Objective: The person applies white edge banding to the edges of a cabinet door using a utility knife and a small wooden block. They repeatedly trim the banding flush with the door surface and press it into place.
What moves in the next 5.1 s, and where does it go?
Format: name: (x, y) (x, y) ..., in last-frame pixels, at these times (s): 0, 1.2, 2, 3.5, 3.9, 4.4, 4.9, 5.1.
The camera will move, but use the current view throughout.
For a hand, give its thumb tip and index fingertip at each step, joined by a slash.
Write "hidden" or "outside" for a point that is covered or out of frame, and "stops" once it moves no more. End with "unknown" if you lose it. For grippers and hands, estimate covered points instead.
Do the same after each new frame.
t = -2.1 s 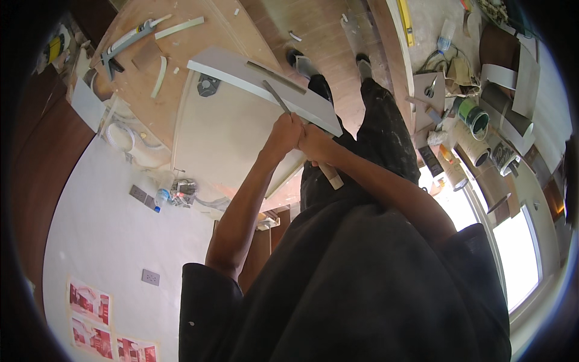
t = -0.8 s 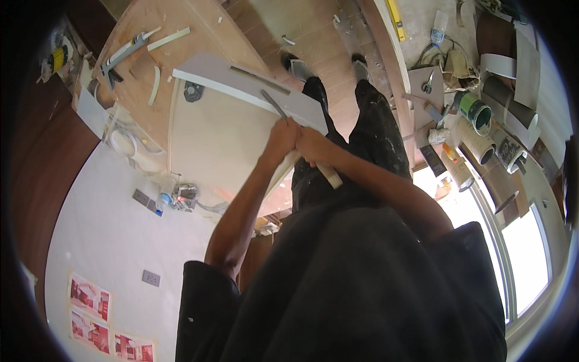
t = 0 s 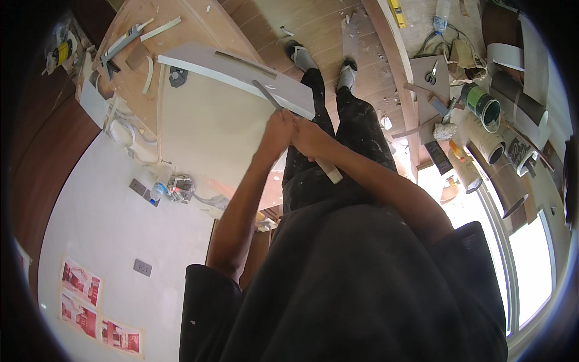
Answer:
wooden drawer with white front panel: (224, 118) (224, 118) (224, 118) (226, 119) (219, 114) (242, 115) (236, 114) (230, 111)
long metal file with wooden handle: (298, 131) (310, 145) (307, 136) (315, 108) (277, 81) (325, 91) (323, 90) (318, 80)
left hand: (285, 110)/(292, 124) (298, 123)/(302, 132) (300, 115)/(304, 126) (185, 78)/(174, 69) (165, 80)/(154, 80) (161, 137)/(162, 145) (158, 138)/(169, 150) (156, 140)/(167, 151)
right hand: (286, 128)/(289, 131) (299, 134)/(304, 148) (301, 128)/(306, 146) (297, 92)/(305, 110) (254, 70)/(267, 81) (308, 89)/(314, 95) (302, 88)/(308, 95) (295, 79)/(304, 84)

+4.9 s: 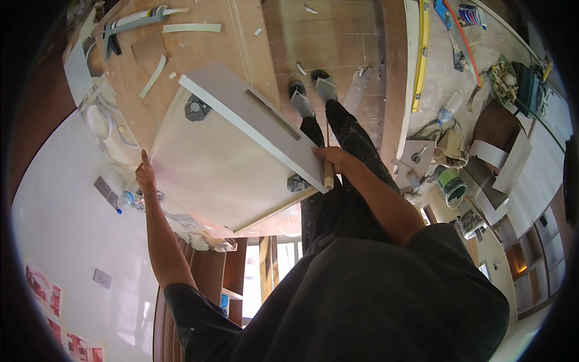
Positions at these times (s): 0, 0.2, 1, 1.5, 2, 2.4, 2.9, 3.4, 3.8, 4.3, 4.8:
wooden drawer with white front panel: (235, 152) (232, 148) (218, 151) stops
long metal file with wooden handle: (328, 156) (329, 147) (355, 125) (290, 132) (211, 138) (208, 139) (210, 138) (216, 129) (212, 136) (216, 135) (221, 134)
left hand: (143, 151)/(149, 164) (140, 153)/(147, 164) (277, 151)/(279, 137) (212, 131)/(213, 126) (204, 110)/(213, 114) (197, 112)/(207, 120) (199, 109)/(211, 124) (208, 98)/(217, 113) (203, 107)/(210, 122) (208, 108)/(215, 124) (213, 110)/(216, 120)
right hand: (311, 149)/(312, 154) (309, 140)/(313, 144) (340, 120)/(342, 123) (276, 110)/(275, 129) (200, 127)/(202, 144) (196, 128)/(196, 148) (200, 126)/(203, 146) (203, 111)/(203, 133) (198, 122)/(198, 145) (202, 124)/(204, 146) (203, 128)/(205, 145)

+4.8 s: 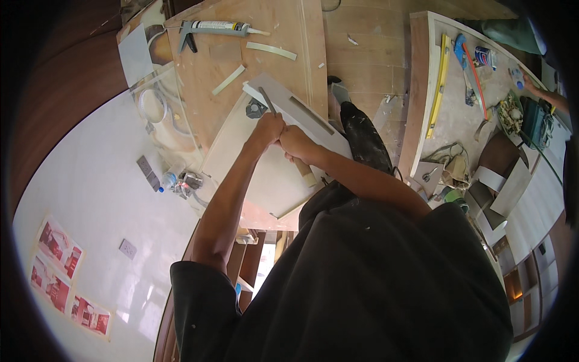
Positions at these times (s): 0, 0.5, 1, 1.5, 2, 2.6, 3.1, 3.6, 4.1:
left hand: (282, 118)/(281, 125) (282, 120)/(286, 132) (279, 119)/(281, 131) (286, 122)/(286, 134) (286, 120)/(291, 133) (290, 118)/(296, 131) (282, 125)/(287, 136) (292, 122)/(298, 134) (284, 128)/(288, 140)
right hand: (277, 130)/(276, 143) (281, 136)/(281, 149) (280, 135)/(278, 148) (283, 133)/(283, 149) (283, 134)/(284, 147) (287, 136)/(286, 146) (283, 137)/(284, 155) (287, 136)/(289, 150) (284, 140)/(286, 159)

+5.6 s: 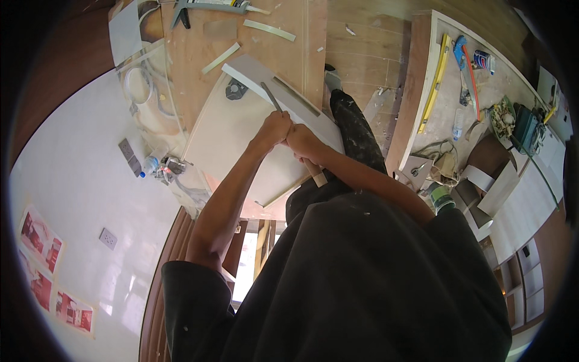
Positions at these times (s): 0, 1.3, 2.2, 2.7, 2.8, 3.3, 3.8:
long metal file with wooden handle: (292, 134) (371, 109) (393, 127) (407, 142) (399, 126) (361, 117) (361, 123)
left hand: (287, 111)/(289, 123) (269, 103)/(266, 110) (314, 121)/(297, 116) (300, 134)/(291, 134) (272, 150)/(265, 152) (238, 189)/(241, 192) (234, 169)/(246, 163)
right hand: (284, 128)/(286, 141) (362, 98)/(363, 115) (382, 123)/(385, 131) (395, 130)/(396, 135) (389, 120)/(388, 124) (351, 116)/(355, 117) (345, 112)/(342, 119)

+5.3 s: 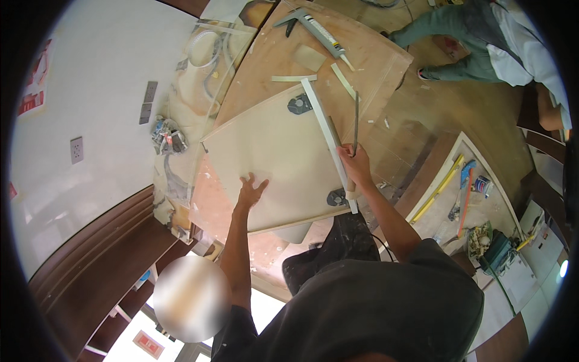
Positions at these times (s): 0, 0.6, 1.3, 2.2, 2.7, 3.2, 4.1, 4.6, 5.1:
wooden drawer with white front panel: (274, 161) (274, 159) (294, 146) (282, 163) stops
long metal file with wooden handle: (353, 152) (341, 144) (338, 144) (309, 140) (309, 137) (307, 133) (312, 134) (316, 133) (316, 129)
left hand: (268, 181)/(249, 175) (267, 171)/(248, 163) (304, 143)/(280, 127) (313, 117)/(309, 130) (310, 112)/(299, 122) (312, 107)/(304, 122) (313, 118)/(305, 124) (320, 116)/(310, 127) (318, 110)/(308, 122)
right hand: (338, 150)/(344, 149) (324, 150)/(334, 145) (324, 147)/(335, 144) (314, 132)/(305, 145) (316, 129)/(306, 145) (310, 125)/(305, 145) (303, 130)/(307, 145) (316, 132)/(314, 145) (309, 130)/(316, 134)

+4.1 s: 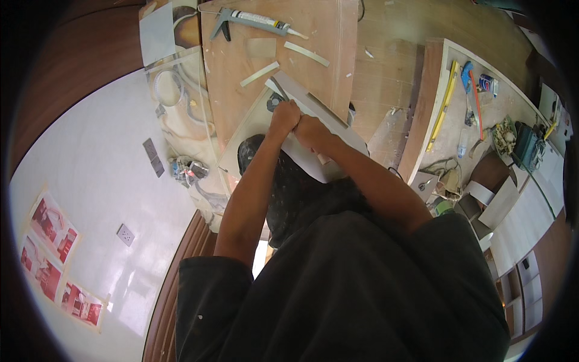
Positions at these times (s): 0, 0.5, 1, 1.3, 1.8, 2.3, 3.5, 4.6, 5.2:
long metal file with wooden handle: (299, 119) (302, 118) (300, 113) (304, 105) (301, 98) (302, 97) (305, 106) (308, 107) (312, 112)
left hand: (293, 103)/(290, 110) (297, 100)/(295, 111) (294, 96)/(291, 107) (294, 91)/(304, 105) (261, 73)/(264, 79) (264, 70)/(270, 75) stops
right hand: (290, 125)/(300, 134) (301, 121)/(306, 129) (295, 119)/(303, 118) (297, 110)/(304, 108) (298, 103)/(306, 98) (300, 104)/(306, 98) (303, 109)/(308, 105) (306, 107)/(310, 99) (308, 114)/(312, 109)

